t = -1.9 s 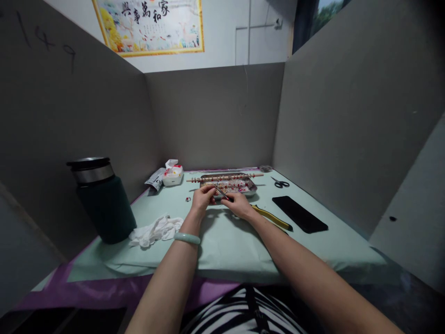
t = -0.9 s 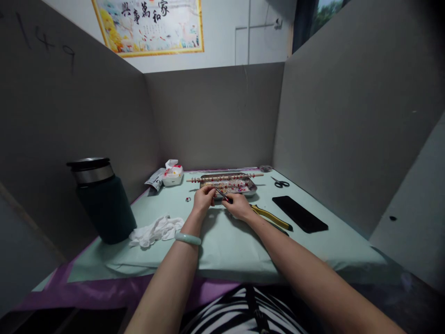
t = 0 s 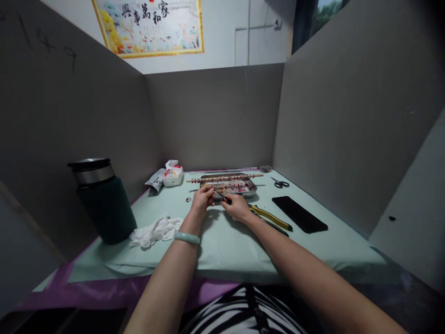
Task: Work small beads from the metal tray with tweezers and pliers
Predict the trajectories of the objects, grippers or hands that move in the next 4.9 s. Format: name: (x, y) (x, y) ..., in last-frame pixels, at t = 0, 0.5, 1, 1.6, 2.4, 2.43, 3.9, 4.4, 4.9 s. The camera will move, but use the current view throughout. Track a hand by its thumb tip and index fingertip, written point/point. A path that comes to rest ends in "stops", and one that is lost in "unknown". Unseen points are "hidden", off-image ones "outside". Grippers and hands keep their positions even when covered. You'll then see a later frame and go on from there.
left hand: (217, 189)/(214, 190) (216, 188)/(213, 191) (216, 188)/(214, 189) (217, 188)/(215, 188) (215, 190)/(214, 193) (215, 190)/(213, 193) (217, 188)/(215, 194) (216, 191)/(219, 194) (217, 192)/(218, 198)

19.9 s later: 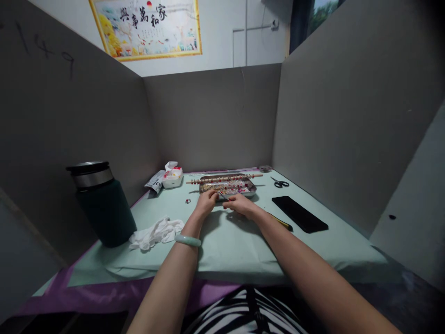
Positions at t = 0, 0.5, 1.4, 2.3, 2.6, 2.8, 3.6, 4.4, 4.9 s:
left hand: (217, 195)/(219, 200) (218, 191)/(221, 196) (219, 191)/(219, 196) (219, 190)/(216, 192) (219, 190)/(215, 192) (218, 188)/(216, 193) (214, 187)/(215, 193) (219, 191)/(217, 192) (218, 191)/(217, 190)

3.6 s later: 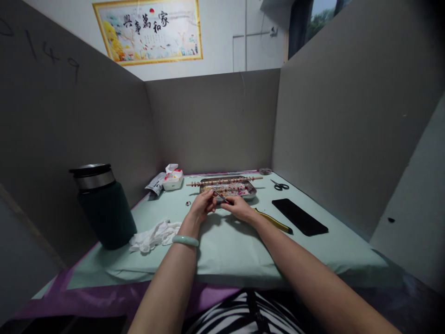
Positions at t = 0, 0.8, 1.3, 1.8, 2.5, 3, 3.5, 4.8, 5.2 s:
left hand: (214, 189)/(215, 195) (219, 194)/(217, 194) (218, 193)/(217, 193) (216, 194)/(215, 194) (220, 192)/(223, 189) (220, 192)/(221, 191) (219, 194)/(219, 194) (219, 195)/(218, 194) (217, 192)/(214, 196)
right hand: (221, 205)/(222, 208) (223, 205)/(224, 208) (224, 205)/(224, 208) (221, 206)/(221, 209) (226, 204)/(224, 208) (227, 197)/(223, 207) (222, 202)/(222, 209) (223, 206)/(225, 210) (221, 207)/(224, 211)

